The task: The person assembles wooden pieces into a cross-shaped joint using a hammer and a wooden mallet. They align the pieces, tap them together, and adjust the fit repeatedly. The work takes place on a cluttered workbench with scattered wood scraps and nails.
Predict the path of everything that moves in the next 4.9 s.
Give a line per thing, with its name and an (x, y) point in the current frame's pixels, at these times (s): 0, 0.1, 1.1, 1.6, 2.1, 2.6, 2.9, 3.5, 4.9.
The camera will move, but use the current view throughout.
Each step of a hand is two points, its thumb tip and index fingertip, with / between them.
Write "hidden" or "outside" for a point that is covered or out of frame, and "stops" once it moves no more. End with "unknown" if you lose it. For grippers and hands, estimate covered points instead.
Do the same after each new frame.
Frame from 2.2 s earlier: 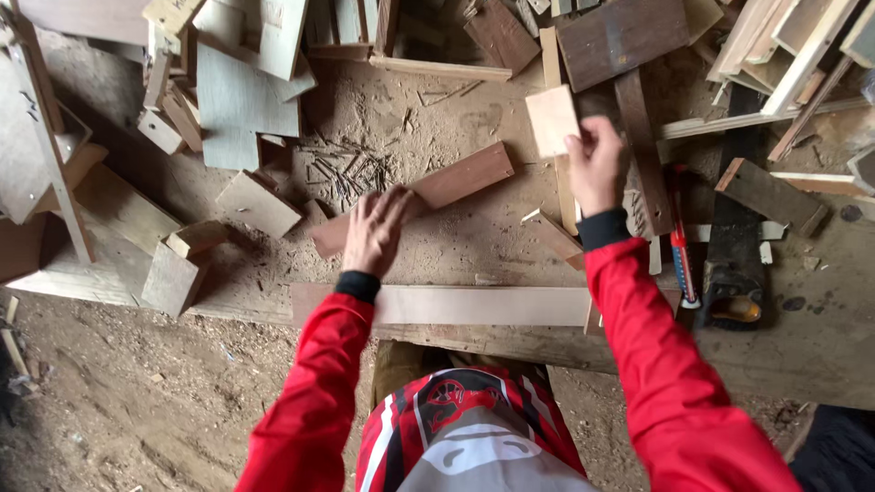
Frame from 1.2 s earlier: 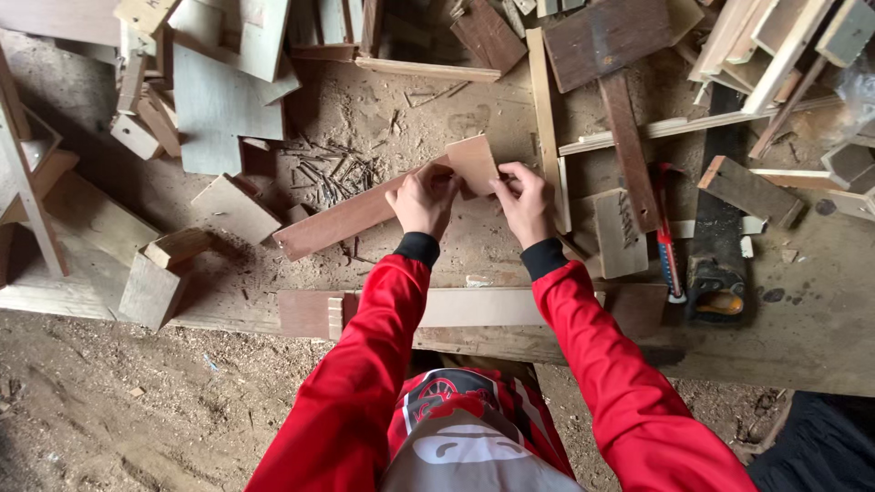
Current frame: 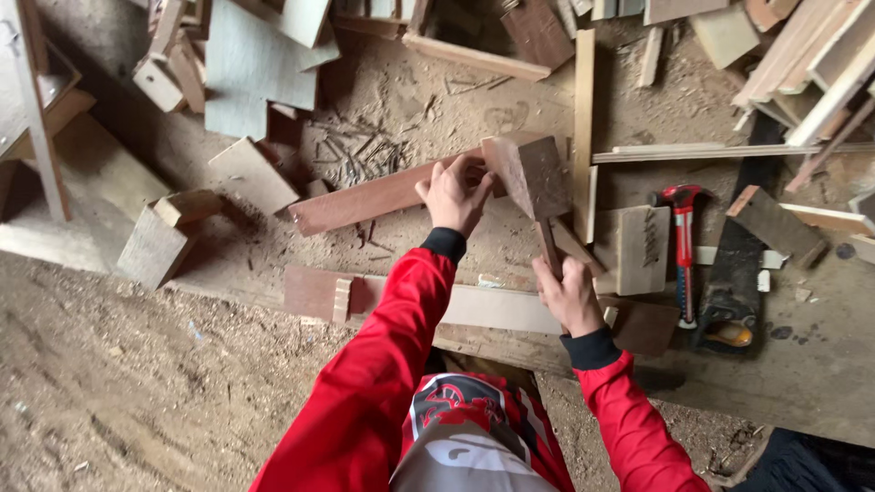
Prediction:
wooden mallet: (537, 202) (537, 195) (531, 193) (537, 192) (525, 198) (545, 202) (578, 206) (563, 207) (571, 208)
left hand: (494, 173)/(481, 163) (494, 173)/(481, 164) (492, 172)/(481, 173) (491, 172)/(482, 173) (443, 187)/(445, 181) (461, 190)/(441, 136) (449, 190)/(445, 141) (448, 192)/(444, 141) (458, 189)/(447, 141)

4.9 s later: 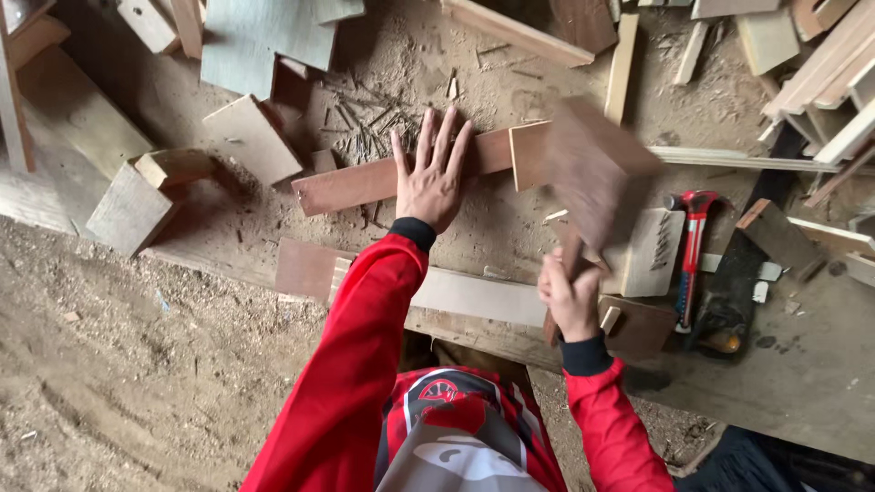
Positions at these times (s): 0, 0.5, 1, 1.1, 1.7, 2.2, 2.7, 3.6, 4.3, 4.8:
small square plywood piece: (532, 156) (532, 156) (552, 253) (562, 296) (533, 317) (556, 304) (439, 138) stops
long reddish-brown plank: (410, 174) (408, 173) (394, 262) (389, 298) (234, 462) outside outside (354, 465) (319, 298) (382, 263)
wooden mallet: (595, 205) (624, 216) (679, 208) (679, 219) (670, 285) (670, 285) (670, 285) (670, 285) (620, 214) (525, 339)
left hand: (473, 173)/(469, 119) (452, 169)/(458, 124) (447, 252)/(460, 236) (438, 294)/(462, 291) (344, 425)/(320, 386) outside/(300, 457) outside/(336, 481) (403, 483)/(406, 382) (353, 279)/(345, 231) (437, 259)/(419, 239)
right hand: (547, 256)/(551, 267) (582, 277)/(582, 289) (652, 253)/(677, 253) (663, 259)/(695, 251) outside/(498, 360) outside/(512, 413) (493, 389)/(531, 355) (505, 433)/(519, 433) (607, 251)/(631, 249) (482, 363)/(463, 371)

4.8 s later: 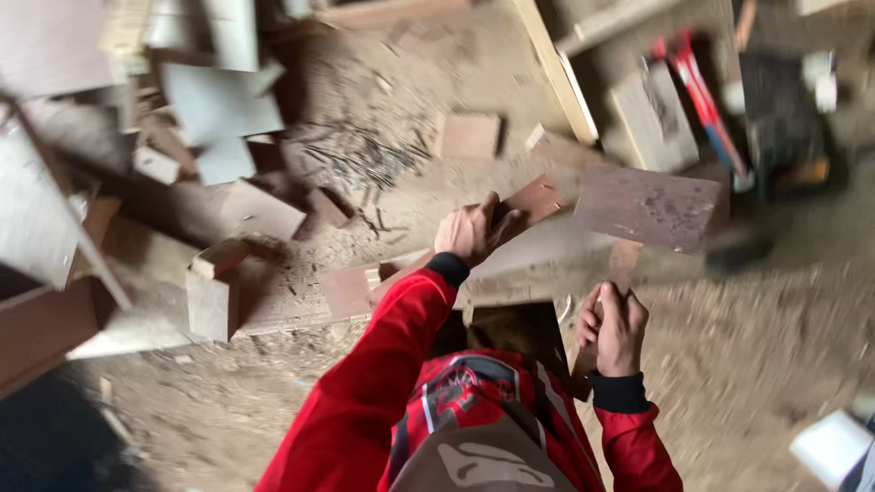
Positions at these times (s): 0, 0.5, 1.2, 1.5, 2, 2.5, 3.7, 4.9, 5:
long reddish-brown plank: (472, 242) (474, 223) (480, 218) (477, 215) (480, 224) stops
wooden mallet: (636, 235) (591, 263) (582, 259) (560, 250) (589, 263) (568, 242) (563, 269) (583, 250) (588, 232)
left hand: (516, 213)/(494, 208) (499, 197)/(484, 194) (510, 205)/(510, 169) (502, 199)/(507, 167) (502, 200)/(504, 168) (497, 199)/(498, 168) (505, 195)/(507, 167) stops
right hand: (608, 284)/(595, 302) (562, 300)/(551, 313) (549, 295)/(531, 301) (525, 287)/(509, 296) (541, 290)/(517, 294) (527, 276)/(507, 293) (609, 278)/(618, 260) (607, 281)/(612, 275) (605, 279)/(620, 293)

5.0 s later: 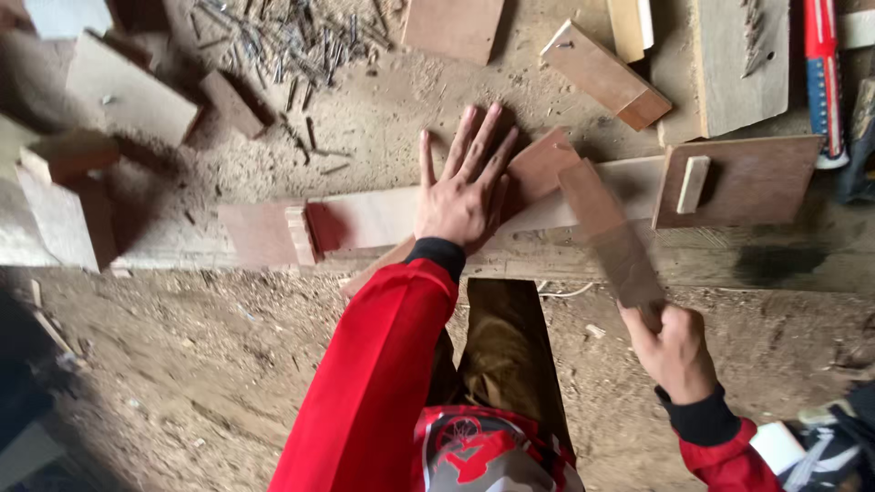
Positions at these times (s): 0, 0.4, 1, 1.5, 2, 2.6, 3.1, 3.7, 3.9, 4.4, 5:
long reddish-brown plank: (462, 216) (458, 224) (468, 213) (428, 183) (455, 299) (239, 425) (238, 470) (285, 228) (286, 79) outside outside
wooden mallet: (619, 253) (637, 258) (706, 207) outside outside outside outside outside stops
small plywood board with attached block: (63, 205) (63, 205) (63, 205) (63, 205) (63, 205) (63, 205) (63, 205) (63, 205) (63, 205) (39, 151) (163, 113)
left hand: (504, 182)/(510, 132) (502, 181)/(507, 130) (524, 184)/(507, 153) (397, 152)/(387, 146) (394, 325)/(375, 292) outside/(196, 475) outside (114, 348)/(123, 273) (79, 198)/(104, 144) (10, 113)/outside (136, 101)/(119, 95)
right hand: (622, 313)/(639, 334) (622, 309)/(630, 340) (662, 272)/(679, 308) (848, 174)/(856, 230) (685, 31)/(716, 85) outside outside (412, 242)/(368, 148) (367, 74)/outside outside unknown

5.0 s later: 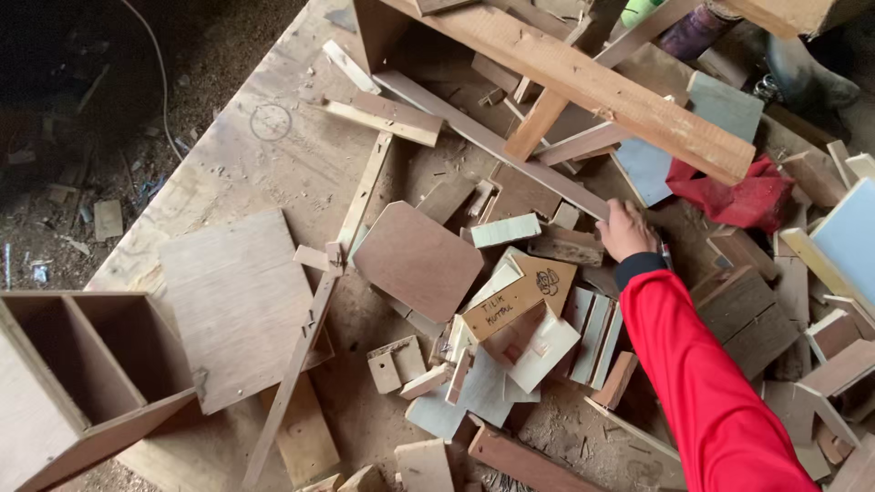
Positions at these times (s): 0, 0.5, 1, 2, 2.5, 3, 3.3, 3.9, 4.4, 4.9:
weathered brown wooden box: (738, 325) (738, 325) (738, 325) (757, 325) (669, 397) (671, 397) (668, 398) (644, 382) stops
pale plywood panel with end blocks: (745, 249) (745, 249) (745, 249) (745, 249) (745, 249) (781, 227) (791, 227) (685, 342) outside outside
red cloth: (731, 191) (731, 191) (731, 191) (731, 191) (731, 191) (731, 191) (838, 147) outside outside hidden
small plywood board with attached block: (349, 482) (349, 466) outside hidden hidden hidden hidden (408, 428) stops
left hand: (346, 469)/(341, 457) (342, 447)/(335, 434) outside (853, 389)/(852, 308) (725, 429)/(698, 377) (818, 226)/(873, 212) (851, 244)/outside (817, 392)/(802, 357) outside outside
right hand: (602, 219)/(611, 199) (622, 227)/(626, 202) outside (873, 352)/outside (784, 394)/(801, 390) (792, 385)/(813, 389) (810, 394)/(814, 398) (826, 489)/(847, 463) outside outside

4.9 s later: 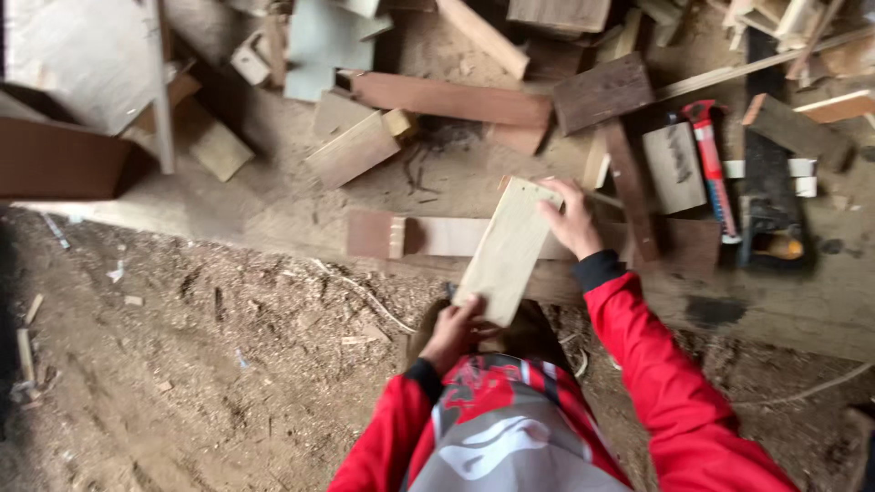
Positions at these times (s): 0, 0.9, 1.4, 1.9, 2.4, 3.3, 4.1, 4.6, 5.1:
wooden mallet: (610, 119) (610, 119) (610, 119) (610, 119) (610, 119) (610, 119) (728, 78) (747, 117) (718, 201)
pale plywood panel with end blocks: (507, 250) (518, 240) (504, 251) (511, 243) (507, 238) (538, 234) (546, 223) (523, 216) (523, 216)
left hand: (474, 297)/(483, 301) (510, 302)/(486, 270) (510, 294)/(507, 267) (491, 272)/(485, 265) (496, 276)/(484, 264) (541, 251)/(518, 223) (558, 243)/(543, 213) (439, 132)/(436, 116) (410, 161)/(418, 142)
right hand: (543, 198)/(542, 178) (522, 241)/(553, 219) (538, 248)/(540, 244) (532, 278)/(540, 266) (528, 274)/(536, 263) (626, 203)/(647, 174) (713, 168)/(716, 173) (696, 202)/(697, 229) (651, 269)/(643, 293)

